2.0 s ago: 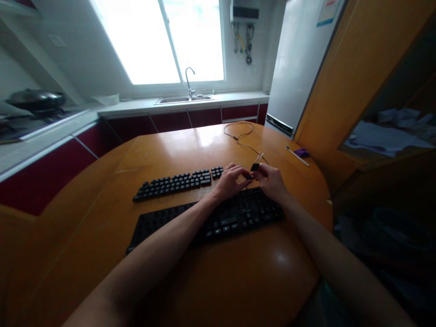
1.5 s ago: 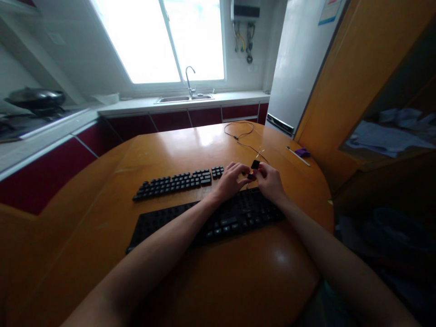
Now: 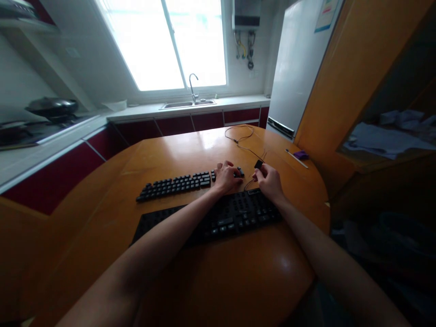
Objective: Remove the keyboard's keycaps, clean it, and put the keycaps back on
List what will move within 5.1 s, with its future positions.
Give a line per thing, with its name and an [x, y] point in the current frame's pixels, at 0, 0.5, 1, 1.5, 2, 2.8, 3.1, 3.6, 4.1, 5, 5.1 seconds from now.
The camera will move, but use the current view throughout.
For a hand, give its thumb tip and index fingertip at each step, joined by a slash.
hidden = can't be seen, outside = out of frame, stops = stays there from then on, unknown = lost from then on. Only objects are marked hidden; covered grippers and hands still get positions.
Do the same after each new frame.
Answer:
left hand: [242, 180]/[240, 175] [242, 180]/[238, 175] [239, 178]/[236, 174] [234, 178]/[233, 178] [233, 178]/[231, 175] [235, 179]/[235, 177] [236, 175]/[237, 173] [234, 179]/[236, 181] stops

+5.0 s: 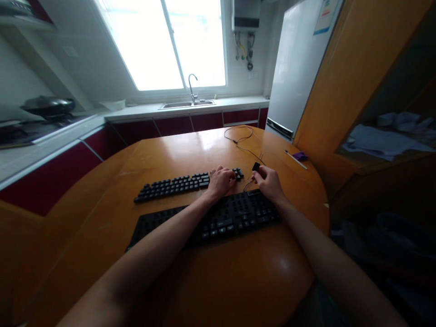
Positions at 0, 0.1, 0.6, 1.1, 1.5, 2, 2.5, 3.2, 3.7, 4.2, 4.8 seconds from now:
black wire keycap puller: [256, 167] [255, 167] [245, 169] [242, 170] [242, 170] [238, 171] [242, 170] [248, 166] [261, 161] [259, 164] [257, 167]
left hand: [234, 179]/[236, 180] [234, 179]/[235, 180] [232, 180]/[230, 174] [229, 181]/[228, 180] [228, 180]/[228, 179] [229, 179]/[229, 178] [230, 179]/[229, 178] [222, 155]/[226, 166] [198, 168]/[201, 172] [136, 209]/[137, 214] [133, 234]/[136, 233]
right hand: [253, 172]/[254, 177] [252, 173]/[252, 177] [244, 175]/[243, 177] [242, 176]/[241, 178] [242, 175]/[241, 177] [239, 177]/[240, 180] [243, 175]/[242, 177] [247, 171]/[247, 173] [258, 165]/[257, 168] [255, 169]/[253, 172] [252, 172]/[252, 173]

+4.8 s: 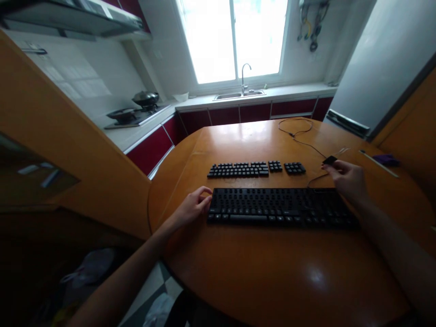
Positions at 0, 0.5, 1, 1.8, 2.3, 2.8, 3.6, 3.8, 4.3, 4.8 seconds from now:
black wire keycap puller: [330, 161] [252, 171] [244, 181] [244, 180] [244, 180] [244, 179] [243, 180] [240, 182] [220, 206] [230, 191]
black keycap: [211, 218] [214, 218] [215, 184] [212, 180] [211, 179] [211, 179] [209, 179] [209, 179] hidden hidden
black keycap: hidden hidden hidden hidden hidden hidden hidden hidden [222, 212] [225, 202]
left hand: [213, 198]/[212, 198] [218, 214]/[219, 214] [214, 186]/[214, 185] [211, 180]/[210, 179] [211, 180]/[207, 178] [209, 179]/[204, 178] [211, 180]/[209, 176] [211, 179]/[210, 174] [214, 182]/[216, 182] [216, 184]/[219, 184]
right hand: [323, 166]/[321, 167] [250, 178]/[252, 183] [241, 186]/[243, 192] [242, 185]/[242, 191] [242, 185]/[242, 191] [241, 185]/[242, 191] [241, 185]/[242, 191] [238, 188]/[238, 194] [225, 211]/[226, 216] [230, 196]/[234, 204]

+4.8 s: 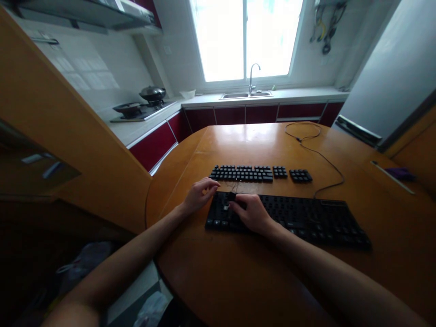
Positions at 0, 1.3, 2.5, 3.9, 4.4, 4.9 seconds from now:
black wire keycap puller: [232, 196] [248, 183] [248, 182] [232, 198] [245, 185] [244, 184]
black keycap: [225, 208] [218, 182] [216, 182] hidden hidden hidden
black keycap: hidden hidden hidden [230, 215] [238, 194] [239, 198]
left hand: [218, 188]/[220, 188] [219, 186]/[220, 182] [220, 185]/[220, 178] [214, 173]/[215, 173] [238, 198]/[238, 194] [239, 201]/[242, 195]
right hand: [232, 202]/[235, 210] [246, 188]/[246, 194] [245, 188]/[244, 195] [233, 208]/[236, 215] [243, 190]/[240, 194] [244, 190]/[242, 195]

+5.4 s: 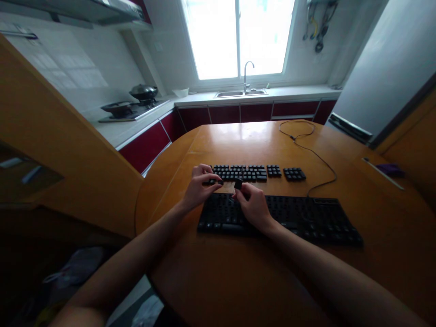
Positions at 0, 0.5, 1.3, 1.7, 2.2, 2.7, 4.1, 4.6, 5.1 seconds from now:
black wire keycap puller: [238, 184] [238, 186] [232, 190] [224, 203] [230, 201] [250, 183] [248, 182] [248, 183] [236, 200]
black keycap: [221, 183] [215, 182] [210, 181] hidden hidden hidden hidden hidden hidden
black keycap: hidden hidden hidden [226, 218] [229, 217] [242, 191] [220, 181] [218, 180] hidden
left hand: [222, 186]/[221, 181] [217, 186]/[217, 182] [214, 184]/[211, 172] [215, 181]/[213, 170] [215, 179]/[216, 175] [240, 197]/[241, 193] [223, 185]/[222, 181] [223, 184]/[220, 178] [223, 177]/[222, 174]
right hand: [236, 191]/[235, 196] [235, 192]/[234, 197] [231, 198]/[231, 203] [227, 212]/[231, 219] [233, 210]/[235, 217] [246, 189]/[243, 193] [246, 188]/[247, 195] [245, 189]/[246, 195] [237, 208]/[241, 215]

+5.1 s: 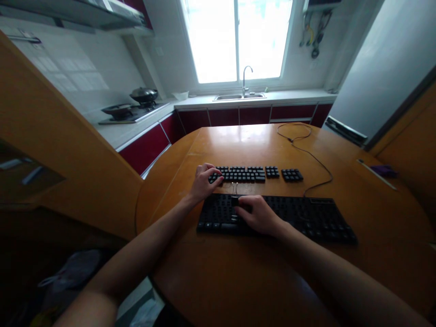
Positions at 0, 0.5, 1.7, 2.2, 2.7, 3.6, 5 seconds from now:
black wire keycap puller: [235, 200] [232, 202] [249, 184] [249, 183] [248, 183] [238, 207] [252, 186]
black keycap: [234, 217] [235, 218] [235, 184] [225, 182] [222, 181] hidden hidden
black keycap: hidden hidden hidden hidden hidden [240, 220] [247, 198]
left hand: [223, 178]/[221, 175] [227, 181]/[228, 180] [238, 193]/[238, 188] [227, 186]/[227, 182] [226, 185]/[225, 180] [235, 185]/[235, 187] [244, 198]/[246, 193]
right hand: [237, 207]/[240, 215] [237, 210]/[240, 216] [247, 190]/[248, 197] [247, 189]/[248, 196] [246, 189]/[247, 197] [243, 215]/[244, 221] [251, 193]/[250, 198]

